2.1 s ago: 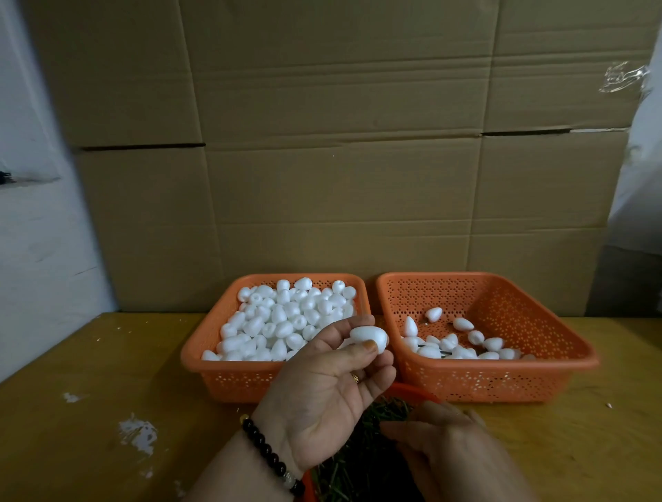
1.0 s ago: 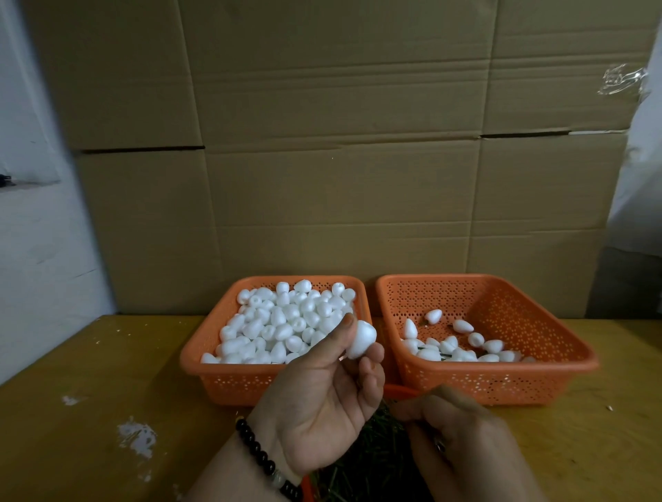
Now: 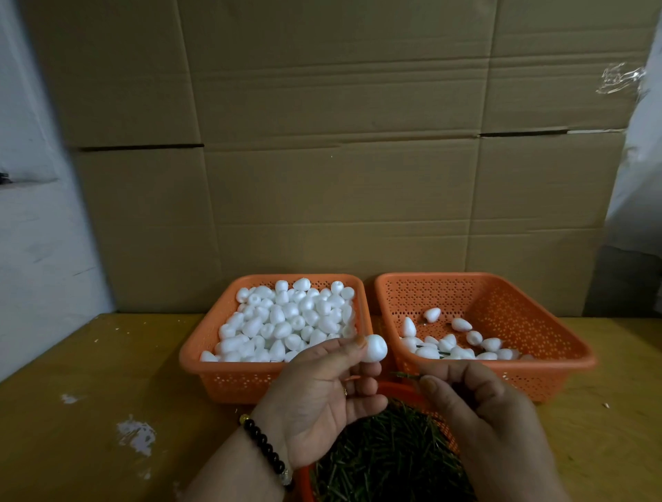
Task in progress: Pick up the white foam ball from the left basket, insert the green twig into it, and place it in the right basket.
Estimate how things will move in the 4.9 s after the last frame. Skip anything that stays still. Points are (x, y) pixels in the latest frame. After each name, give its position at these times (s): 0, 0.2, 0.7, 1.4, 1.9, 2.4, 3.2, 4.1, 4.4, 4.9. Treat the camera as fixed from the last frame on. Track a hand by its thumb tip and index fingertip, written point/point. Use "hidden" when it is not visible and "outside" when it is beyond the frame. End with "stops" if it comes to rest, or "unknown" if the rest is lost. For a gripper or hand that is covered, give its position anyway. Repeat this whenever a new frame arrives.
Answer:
white foam ball: (373, 348) (377, 355) (389, 369) (393, 376) (393, 377) (375, 360) (358, 330) (427, 301) (440, 325) hidden
green twig: (409, 377) (414, 372) (413, 372) (414, 379) (414, 380) (398, 369) (369, 329) hidden hidden hidden
left hand: (374, 347)/(385, 353) (378, 350)/(391, 359) (394, 373)/(400, 370) (403, 386)/(406, 373) (403, 386)/(403, 371) (383, 371)/(388, 348) (358, 337)/(372, 309) (424, 293)/(415, 297) (444, 311)/(426, 315) (388, 301)/(397, 296)
right hand: (417, 390)/(415, 386) (429, 387)/(423, 385) (422, 383)/(425, 387) (424, 393)/(419, 390) (420, 393)/(414, 380) (408, 406)/(412, 364) (351, 492)/(331, 453) (365, 489)/(352, 463) (367, 484)/(355, 457) (358, 483)/(347, 461)

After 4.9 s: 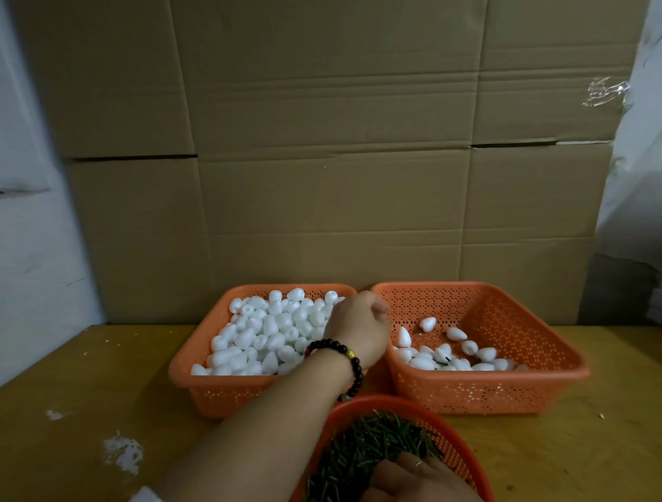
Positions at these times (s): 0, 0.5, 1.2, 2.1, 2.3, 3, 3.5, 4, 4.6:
white foam ball: hidden hidden hidden (314, 318) (319, 326) (354, 348) (360, 356) (366, 359) (373, 366)
green twig: hidden hidden hidden hidden hidden hidden (402, 403) (399, 391) (399, 384)
left hand: (381, 311)/(391, 307) (325, 360)/(322, 340) (297, 361)/(295, 361) (325, 333)/(321, 303) (334, 343)/(323, 301) (364, 360)/(367, 324) (362, 370)/(364, 350) (367, 375)/(381, 343) (376, 373)/(390, 352)
right hand: (350, 501)/(340, 477) (343, 489)/(347, 481) (340, 485)/(345, 460) outside/(343, 478) outside/(351, 472) (398, 431)/(374, 411) (397, 420)/(394, 402) (402, 420)/(399, 379) (400, 412)/(420, 419)

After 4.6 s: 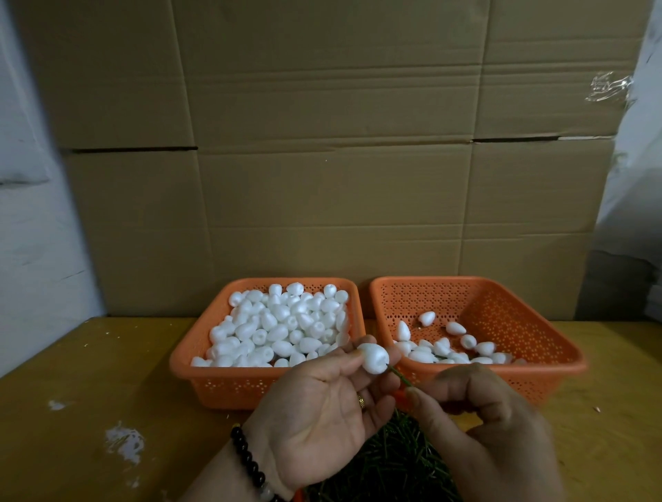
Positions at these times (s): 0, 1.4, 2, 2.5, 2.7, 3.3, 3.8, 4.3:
white foam ball: (373, 358) (392, 375) (390, 373) (392, 375) (392, 375) (367, 359) (363, 354) (366, 340)
green twig: (399, 376) (406, 391) (404, 389) (405, 391) (405, 391) (388, 375) (389, 364) (392, 337)
left hand: (377, 365)/(391, 344) (404, 388)/(412, 370) (397, 383)/(408, 366) (407, 386)/(413, 366) (406, 386)/(416, 370) (365, 375)/(377, 340) (359, 374)/(371, 337) (370, 355)/(371, 327)
right hand: (400, 403)/(421, 410) (402, 411)/(415, 422) (396, 411)/(413, 415) (393, 406)/(413, 418) (393, 404)/(414, 415) (383, 420)/(412, 395) (373, 472)/(392, 454) (374, 489)/outside

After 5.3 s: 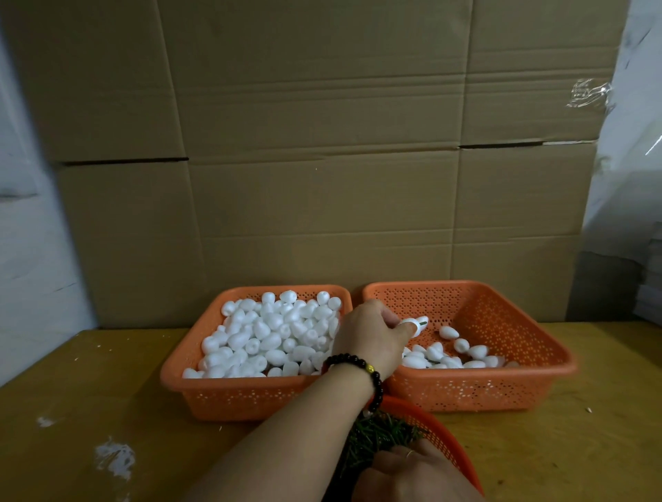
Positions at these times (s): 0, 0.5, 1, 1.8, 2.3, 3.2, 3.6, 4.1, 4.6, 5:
white foam ball: hidden hidden hidden hidden (349, 344) (352, 356) (349, 363) (347, 363) (349, 362) (355, 354)
green twig: hidden hidden hidden hidden hidden (383, 413) (392, 399) (389, 394) stops
left hand: (415, 319)/(398, 323) (339, 314)/(349, 310) (326, 366)/(326, 340) (342, 354)/(337, 350) (348, 356)/(350, 337) (355, 380)/(371, 353) (356, 384)/(357, 352) (356, 379)/(354, 349) (369, 377)/(361, 336) (355, 365)/(367, 339)
right hand: (359, 460)/(336, 442) outside outside (347, 472)/(334, 444) (356, 478)/(345, 439) (380, 437)/(384, 421) (401, 407)/(398, 405) (397, 408)/(393, 399) (398, 408)/(395, 403) (401, 404)/(398, 396)

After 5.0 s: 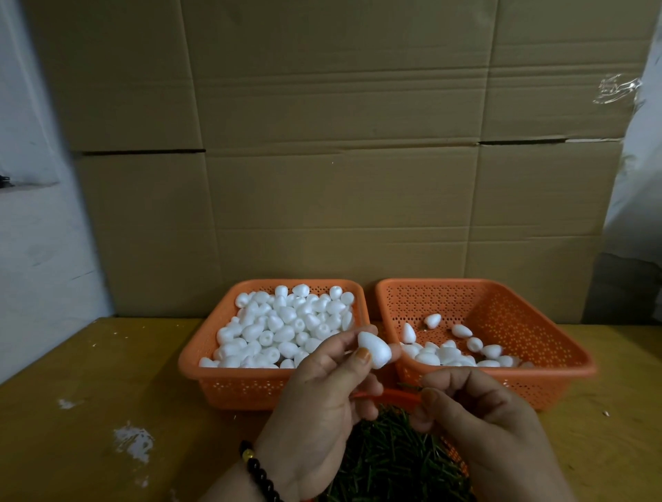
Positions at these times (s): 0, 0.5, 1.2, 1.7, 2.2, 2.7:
white foam ball: (374, 349) (382, 356) (396, 374) (399, 376) (400, 378) (387, 363)
green twig: (411, 388) (416, 374) (416, 386) (417, 389) (417, 390) (412, 380)
left hand: (374, 359)/(386, 334) (377, 353)/(402, 343) (403, 376)/(412, 372) (410, 386)/(411, 371) (413, 390)/(414, 375) (390, 375)/(401, 359)
right hand: (419, 399)/(417, 392) (419, 401)/(421, 384) (418, 410)/(415, 381) (418, 412)/(414, 387) (419, 414)/(414, 386) (399, 428)/(414, 377)

